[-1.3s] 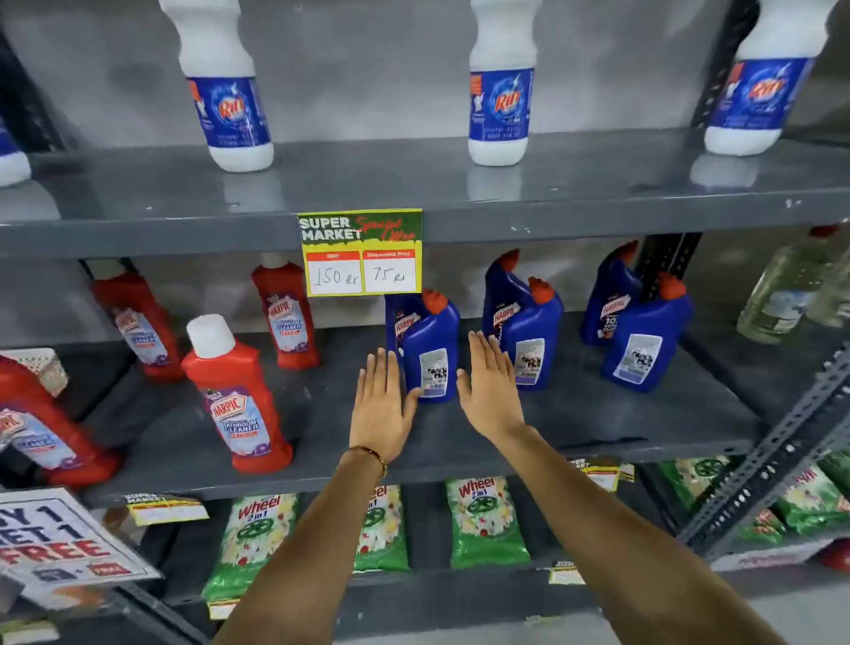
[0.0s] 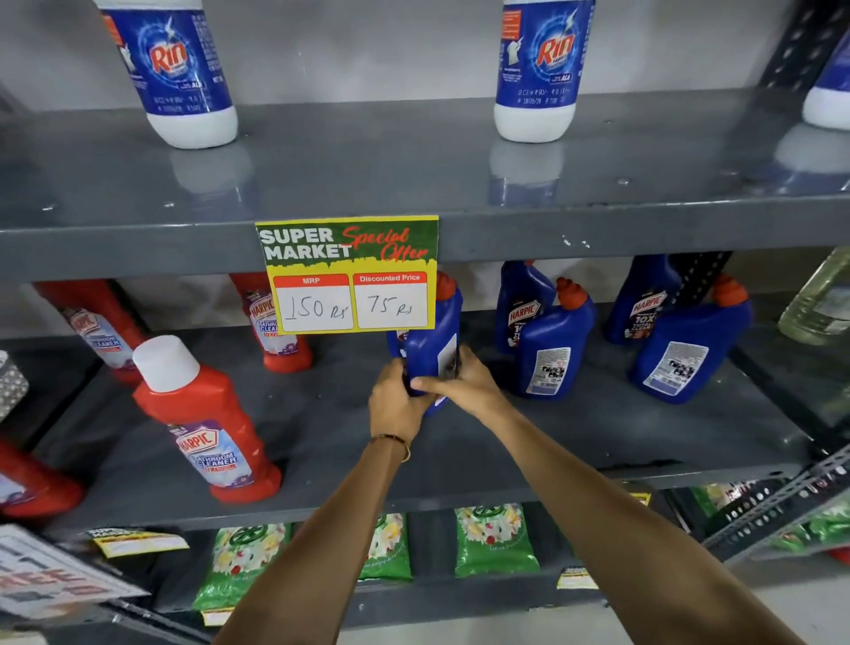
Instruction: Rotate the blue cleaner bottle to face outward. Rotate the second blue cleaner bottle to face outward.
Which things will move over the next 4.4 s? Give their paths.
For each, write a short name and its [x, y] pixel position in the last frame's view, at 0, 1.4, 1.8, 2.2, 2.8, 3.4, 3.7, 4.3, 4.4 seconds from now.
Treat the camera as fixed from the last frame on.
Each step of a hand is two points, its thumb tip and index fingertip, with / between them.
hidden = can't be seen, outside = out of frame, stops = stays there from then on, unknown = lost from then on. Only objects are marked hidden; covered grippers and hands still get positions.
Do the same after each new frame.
blue Harpic bottle with orange cap: [433, 346] [424, 369] stops
blue Harpic bottle with orange cap: [552, 344] [552, 344] [552, 344] [552, 344] [549, 342] [558, 327] [569, 336] [548, 341] [548, 344]
left hand: [437, 389]/[416, 373] [430, 412]/[401, 393] [422, 419]/[392, 402] [480, 417]/[462, 409] [547, 392]/[522, 359] [560, 388]/[531, 369] [547, 395]/[547, 358] [564, 391]/[523, 365] [556, 394]/[520, 370]
right hand: [412, 384]/[431, 351] [446, 380]/[439, 348] [460, 391]/[469, 361] [547, 403]/[562, 394] [560, 378]/[559, 359] [537, 365]/[552, 322] [568, 368]/[547, 335] stops

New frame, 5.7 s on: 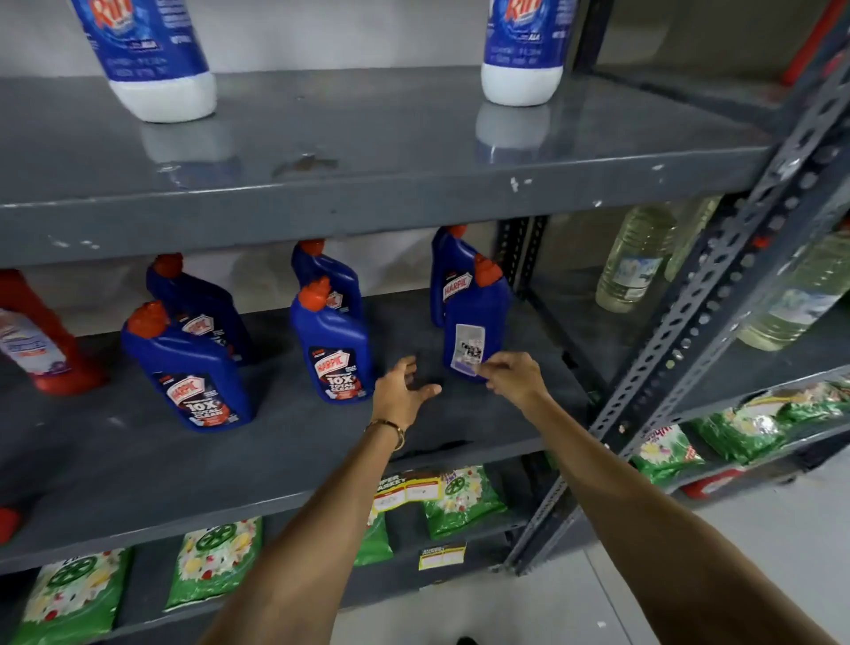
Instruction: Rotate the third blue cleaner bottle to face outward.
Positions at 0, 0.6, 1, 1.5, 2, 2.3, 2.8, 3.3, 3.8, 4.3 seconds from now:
blue Harpic bottle with orange cap: [475, 323] [475, 322] [465, 299] [492, 316] [483, 308] [479, 317] [475, 317] [480, 328] [501, 365] [508, 373]
left hand: [441, 389]/[414, 359] [478, 367]/[453, 338] [482, 339]/[448, 334] [475, 367]/[462, 343] [487, 353]/[463, 334] [472, 362]/[453, 347] [469, 364]/[451, 352] [476, 375]/[459, 362] [490, 413]/[471, 398] [496, 423]/[472, 406]
right hand: [473, 369]/[479, 374] [488, 360]/[486, 337] [470, 331]/[477, 293] [491, 325]/[476, 313] [507, 313]/[496, 295] [506, 323]/[494, 300] [487, 368]/[485, 341] [494, 366]/[494, 350] [516, 402]/[516, 387] [523, 409]/[523, 391]

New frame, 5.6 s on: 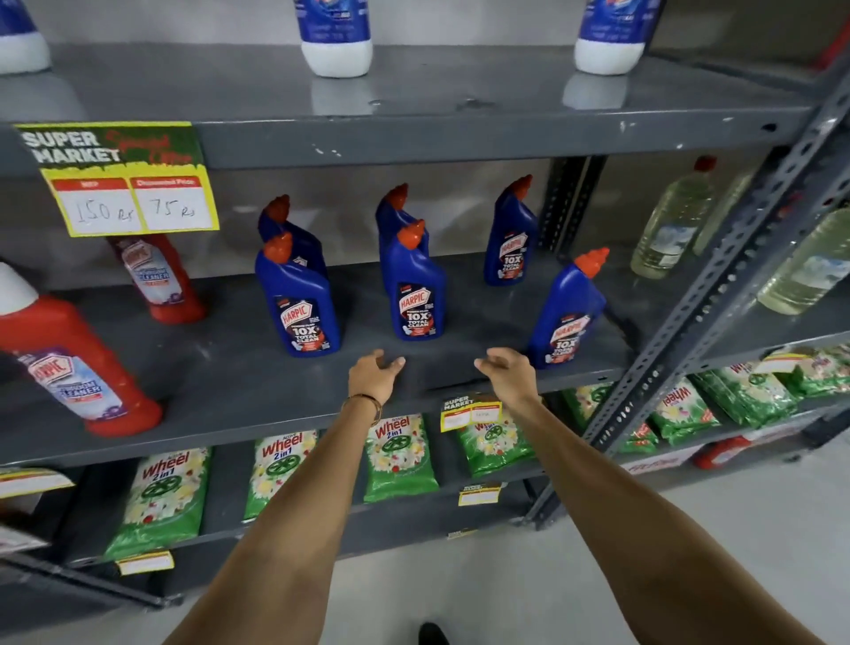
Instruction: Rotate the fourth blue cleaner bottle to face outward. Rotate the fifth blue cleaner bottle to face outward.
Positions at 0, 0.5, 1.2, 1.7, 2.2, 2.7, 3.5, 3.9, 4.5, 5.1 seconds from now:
blue Harpic bottle with orange cap: [297, 302] [297, 302] [297, 302] [297, 302] [297, 302] [297, 302] [297, 302] [298, 303] [293, 319] [286, 347]
blue Harpic bottle with orange cap: [414, 286] [413, 285] [419, 306] [425, 328] stops
left hand: [402, 358]/[382, 352] [410, 329]/[392, 319] [411, 345]/[394, 336] [416, 367]/[399, 358] [416, 369]/[399, 363] [373, 380]/[359, 372] [276, 363]/[264, 359] [291, 352]/[286, 332] [284, 359]/[273, 351] [274, 386]/[266, 377]
right hand: [475, 359]/[487, 351] [429, 329]/[438, 310] [441, 338]/[439, 323] [448, 361]/[443, 349] [449, 363]/[443, 354] [448, 382]/[472, 360] [335, 359]/[356, 341] [321, 344]/[341, 317] [321, 362]/[338, 339] [322, 383]/[333, 367]

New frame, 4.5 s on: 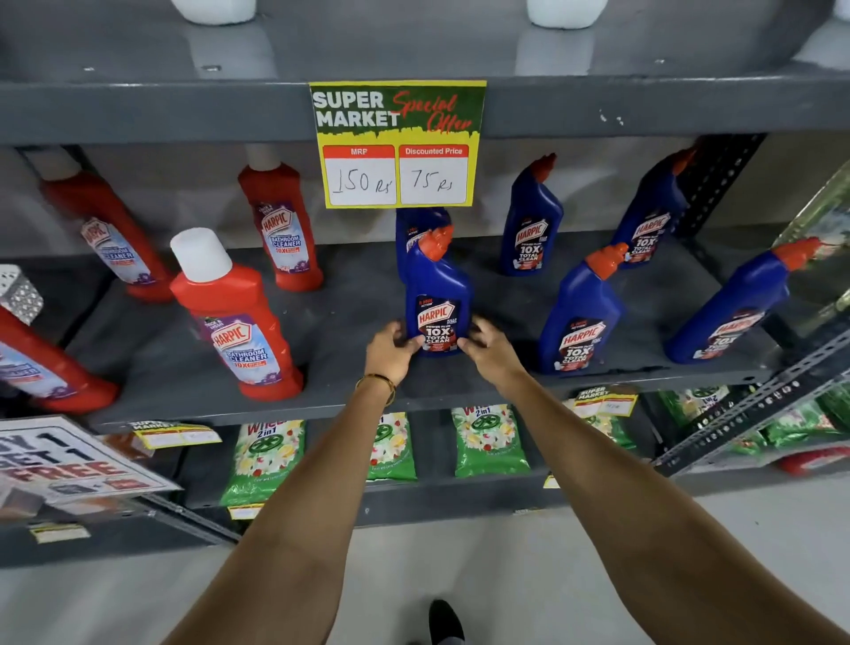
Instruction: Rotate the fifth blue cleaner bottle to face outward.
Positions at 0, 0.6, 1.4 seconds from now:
blue Harpic bottle with orange cap: [437, 297] [436, 326] [438, 326]
left hand: [423, 336]/[406, 326] [419, 364]/[405, 353] [426, 375]/[406, 363]
right hand: [457, 341]/[468, 318] [462, 364]/[468, 347] [464, 367]/[471, 349]

